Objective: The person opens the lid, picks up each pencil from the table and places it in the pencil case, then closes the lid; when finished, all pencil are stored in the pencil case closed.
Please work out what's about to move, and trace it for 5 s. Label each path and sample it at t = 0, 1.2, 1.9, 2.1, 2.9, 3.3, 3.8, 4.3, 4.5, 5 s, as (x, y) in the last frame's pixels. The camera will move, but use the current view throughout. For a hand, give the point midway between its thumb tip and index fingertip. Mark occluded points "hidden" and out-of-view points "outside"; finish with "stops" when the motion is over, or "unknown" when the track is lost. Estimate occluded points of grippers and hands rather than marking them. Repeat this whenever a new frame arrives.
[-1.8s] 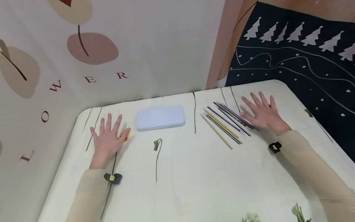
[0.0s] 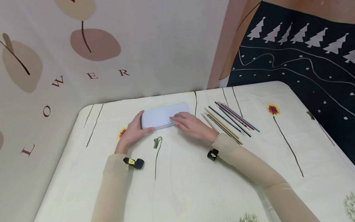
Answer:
right hand: (168, 121) (164, 117) (163, 116) (163, 116) (164, 110) (163, 109) (164, 107) (168, 96) (171, 90) (175, 86)

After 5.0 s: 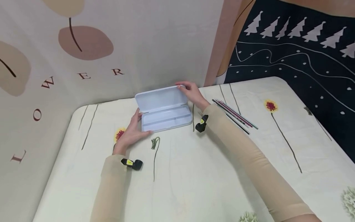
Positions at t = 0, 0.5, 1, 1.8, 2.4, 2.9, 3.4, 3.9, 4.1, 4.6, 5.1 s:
light teal pencil: (239, 115) (239, 115) (239, 115) (239, 115) (239, 115) (239, 115) (237, 114) (234, 111) (232, 109) (223, 109) (211, 109)
right hand: (171, 85) (182, 88) (198, 94) (224, 101) (239, 110) (238, 114) (235, 115) (233, 111) (232, 109) (223, 108) (213, 108)

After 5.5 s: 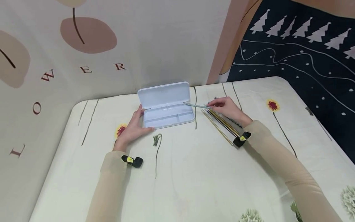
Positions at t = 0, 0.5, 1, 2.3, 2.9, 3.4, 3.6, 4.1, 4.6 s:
light teal pencil: (204, 107) (188, 110) (178, 112) (169, 115) stops
right hand: (205, 107) (191, 109) (179, 109) (173, 112) (183, 110) (193, 109) (197, 109) (211, 108) (222, 107)

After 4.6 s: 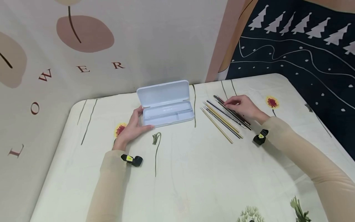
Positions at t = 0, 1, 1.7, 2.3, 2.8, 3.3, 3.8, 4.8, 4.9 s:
red pencil: (234, 110) (233, 110) (232, 109) (229, 105) (224, 104) (216, 104) (207, 103) (189, 101) (186, 102)
right hand: (221, 105) (229, 108) (228, 108) (228, 105) (224, 104) (215, 104) (205, 104) (189, 101) (187, 101)

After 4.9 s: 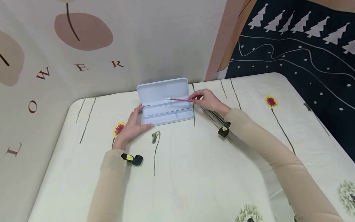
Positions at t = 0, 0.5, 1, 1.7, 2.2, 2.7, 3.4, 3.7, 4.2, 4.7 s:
red pencil: (186, 101) (175, 104) (167, 110) stops
right hand: (186, 100) (174, 104) (163, 109) (165, 109) (171, 104) (182, 101) (199, 103) (205, 104) (217, 106) (225, 107)

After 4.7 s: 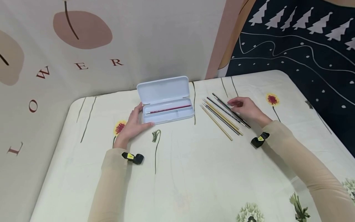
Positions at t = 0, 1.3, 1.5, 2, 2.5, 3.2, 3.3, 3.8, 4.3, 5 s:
black pencil: (229, 107) (221, 103) (219, 102) (209, 101) (197, 101) (182, 102) (179, 102) (167, 102) (166, 106) (166, 109)
right hand: (226, 105) (221, 104) (218, 104) (208, 101) (198, 101) (182, 101) (180, 101) (169, 101) (165, 104) (165, 107)

